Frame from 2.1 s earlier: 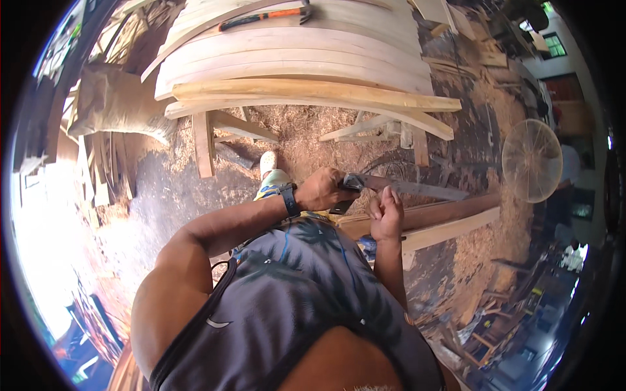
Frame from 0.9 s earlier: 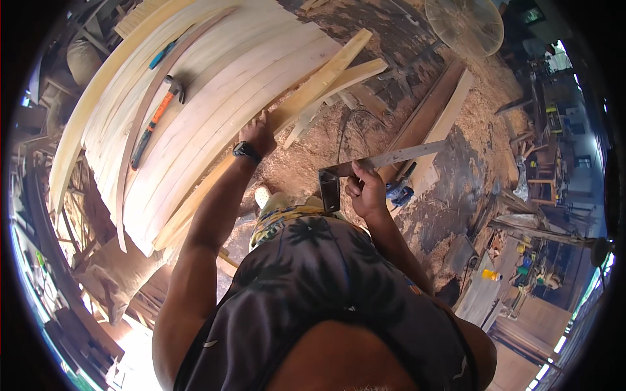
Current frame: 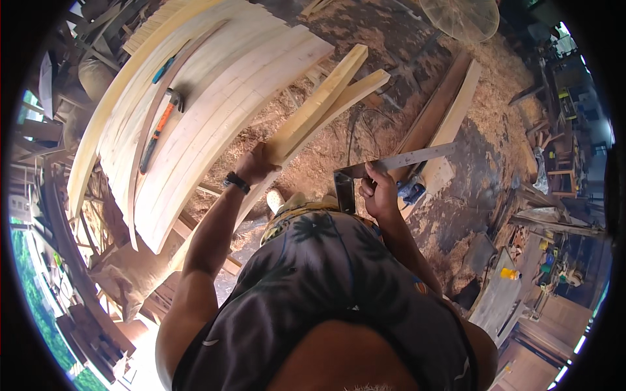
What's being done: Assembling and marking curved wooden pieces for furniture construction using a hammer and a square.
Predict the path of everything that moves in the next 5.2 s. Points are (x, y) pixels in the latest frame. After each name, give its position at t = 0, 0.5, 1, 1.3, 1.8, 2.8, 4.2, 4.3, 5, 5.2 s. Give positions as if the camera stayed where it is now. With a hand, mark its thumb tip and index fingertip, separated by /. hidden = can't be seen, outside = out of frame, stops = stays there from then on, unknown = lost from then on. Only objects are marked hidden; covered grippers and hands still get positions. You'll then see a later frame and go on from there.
metal try square with black handle: (377, 166) (384, 169) (377, 165) (376, 164) (382, 168) (365, 157) (371, 163) (370, 163) (371, 170) (369, 174)
curved yellowish wooden plank: (274, 149) (264, 141) (257, 145) (256, 148) (256, 148) (256, 148) (259, 152) (258, 153) (255, 158) (265, 151)
curved pale wooden plank: (282, 160) (280, 157) (280, 157) (279, 160) (274, 159) (259, 155) (249, 143) (249, 143) (270, 166) (262, 161)
left hand: (279, 165)/(267, 144) (268, 153)/(255, 129) (260, 155)/(254, 135) (277, 178)/(260, 155) (270, 185)/(261, 172) (250, 173)/(247, 151) (249, 164)/(236, 141) (248, 163)/(235, 140) (260, 181)/(256, 162) (259, 183)/(250, 161)
right hand: (370, 162)/(369, 166) (379, 166)/(377, 167) (371, 162)/(370, 163) (370, 161)/(369, 162) (376, 164)/(375, 167) (361, 153)/(361, 158) (364, 159)/(364, 166) (363, 159)/(365, 168) (365, 167)/(365, 172) (364, 168)/(366, 177)

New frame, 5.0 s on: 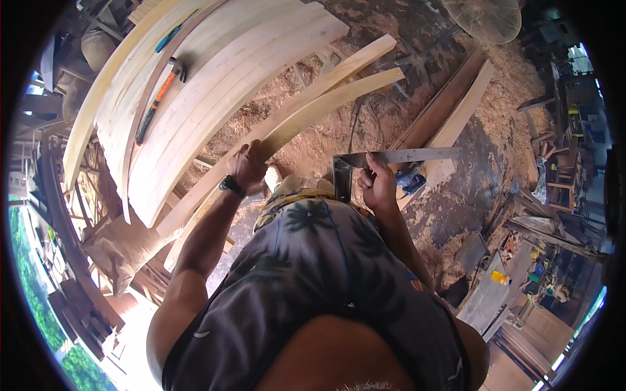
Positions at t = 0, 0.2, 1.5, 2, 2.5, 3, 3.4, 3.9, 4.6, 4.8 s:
metal try square with black handle: (377, 157) (374, 161) (361, 154) (356, 148) (351, 146) (366, 151) (386, 149) (394, 159) (398, 128) (363, 117)
curved yellowish wooden plank: (256, 134) (268, 127) (264, 150) (264, 150) (270, 147) (264, 132) (260, 132) (274, 120) (267, 122) (267, 122)
curved pale wooden plank: (271, 144) (264, 138) (253, 137) (256, 140) (260, 137) (253, 122) (251, 123) (263, 112) stops
left hand: (260, 158)/(258, 139) (259, 160)/(252, 136) (237, 149)/(249, 145) (247, 153)/(256, 147) (257, 151)/(263, 143) (251, 141)/(244, 128) (246, 140)/(235, 120) (259, 131)/(249, 112) (367, 146)/(354, 126) (345, 140)/(330, 131)
right hand: (371, 153)/(370, 159) (369, 154)/(370, 163) (360, 147)/(354, 164) (353, 140)/(350, 154) (342, 143)/(341, 149) (360, 146)/(359, 153) (381, 143)/(381, 153) (387, 154)/(389, 163) (403, 122)/(386, 122) (377, 137)/(367, 137)

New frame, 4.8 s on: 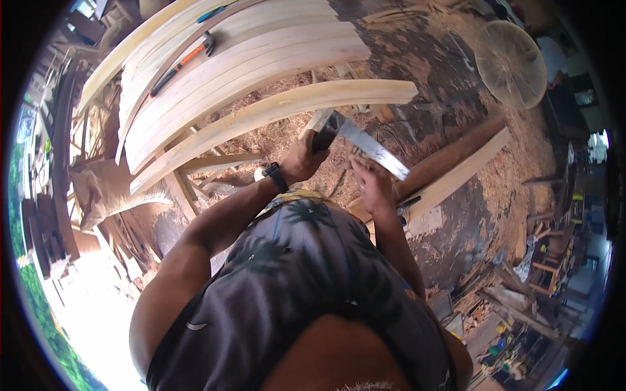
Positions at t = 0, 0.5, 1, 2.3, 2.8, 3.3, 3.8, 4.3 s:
metal try square with black handle: (354, 135) (343, 121) (327, 113) (309, 106) stops
short thin pencil: hidden hidden hidden (342, 148) (328, 111) (330, 99) (321, 98) (324, 109)
left hand: (329, 151)/(319, 139) (321, 145)/(324, 149) (297, 112)/(297, 117) (286, 109)/(286, 88) stops
right hand: (359, 156)/(351, 155) (352, 111)/(350, 109) (368, 147)/(378, 127) (343, 145)/(343, 140) (333, 107)/(333, 108) (332, 98)/(336, 98) (328, 103)/(326, 95) (330, 113)/(326, 109)

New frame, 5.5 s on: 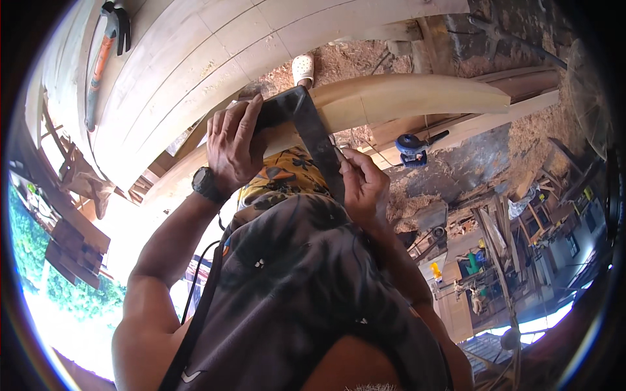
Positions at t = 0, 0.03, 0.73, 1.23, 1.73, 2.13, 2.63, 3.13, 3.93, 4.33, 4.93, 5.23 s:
metal try square with black handle: (309, 123) (309, 123) (308, 122) (308, 120) (309, 120) (312, 121) (259, 146) (247, 144) (249, 149) (254, 146) stops
short thin pencil: (338, 152) (339, 153) (329, 131) (321, 116) (328, 127) (314, 149) (300, 171) (288, 172) (289, 160) (269, 145) (264, 139) (276, 159)
left hand: (260, 131)/(262, 92) (261, 131)/(262, 92) (266, 127)/(260, 92) (266, 129)/(262, 93) (268, 125)/(262, 90) (275, 124)/(265, 88) (219, 145)/(199, 126) (211, 140)/(192, 121) (220, 152)/(205, 125) (227, 150)/(211, 122) stops
right hand: (349, 160)/(348, 147) (349, 160)/(348, 147) (338, 141)/(336, 123) (325, 130)/(325, 111) (338, 138)/(332, 119) (360, 161)/(351, 148) (313, 182)/(308, 168) (294, 183)/(293, 169) (294, 170)/(296, 157) (277, 155)/(276, 141) (270, 154)/(267, 137) (282, 165)/(279, 153)

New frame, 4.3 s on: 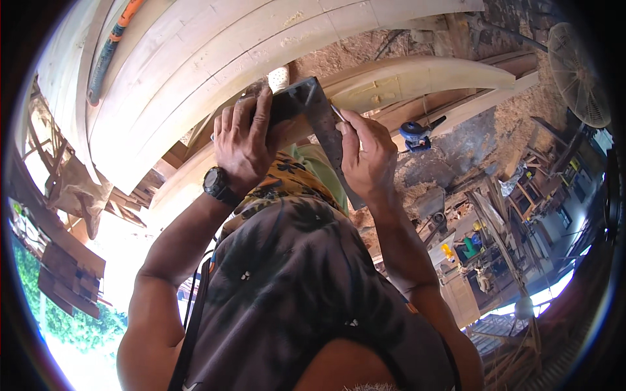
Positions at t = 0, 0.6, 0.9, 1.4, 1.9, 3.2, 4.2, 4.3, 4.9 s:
metal try square with black handle: (320, 113) (318, 112) (318, 113) (320, 114) (273, 134) (285, 127) (290, 127) (290, 127) (237, 136)
short thin pencil: (337, 112) (332, 106) (340, 129) (358, 136) (316, 157) (300, 123) hidden hidden hidden
left hand: (282, 121)/(272, 84) (282, 124)/(272, 85) (280, 124)/(269, 85) (280, 123)/(271, 86) (236, 147)/(221, 114) (250, 140)/(237, 103) (250, 136)/(241, 101) (250, 136)/(240, 101) (198, 151)/(148, 139)
right hand: (347, 122)/(345, 108) (338, 122)/(338, 103) (348, 135)/(344, 122) (364, 145)/(362, 131) (326, 166)/(322, 154) (307, 135)/(304, 117) (312, 132)/(306, 113) (321, 146)/(314, 130) (321, 158)/(304, 156)

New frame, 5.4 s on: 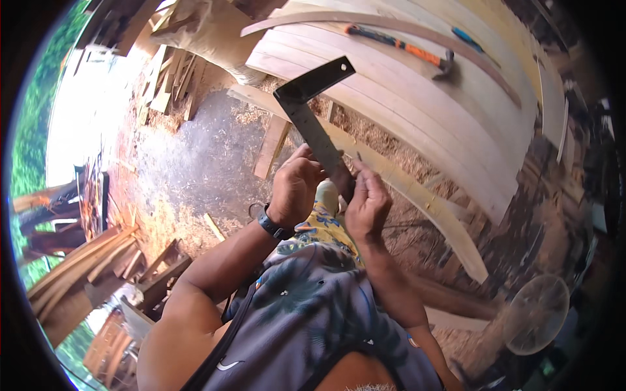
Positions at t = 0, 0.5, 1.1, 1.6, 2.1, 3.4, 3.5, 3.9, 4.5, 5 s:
metal try square with black handle: (305, 119) (270, 116) (281, 114) (278, 112) (278, 114) (283, 113) stops
short thin pencil: (359, 157) (337, 119) (342, 101) (335, 103) hidden (324, 94) (323, 94) (276, 87) (268, 103) (267, 104)
left hand: (316, 160)/(331, 137) (273, 128)/(275, 139) (279, 120)/(279, 131) (274, 118)/(272, 133) (273, 117)/(273, 132) (276, 117)/(270, 136) (276, 117)/(271, 135) (278, 119)/(274, 133) (280, 115)/(280, 126) (280, 115)/(279, 126)
right hand: (363, 172)/(357, 158) (326, 125)/(327, 105) (339, 127)/(337, 106) (335, 129)/(328, 105) unknown

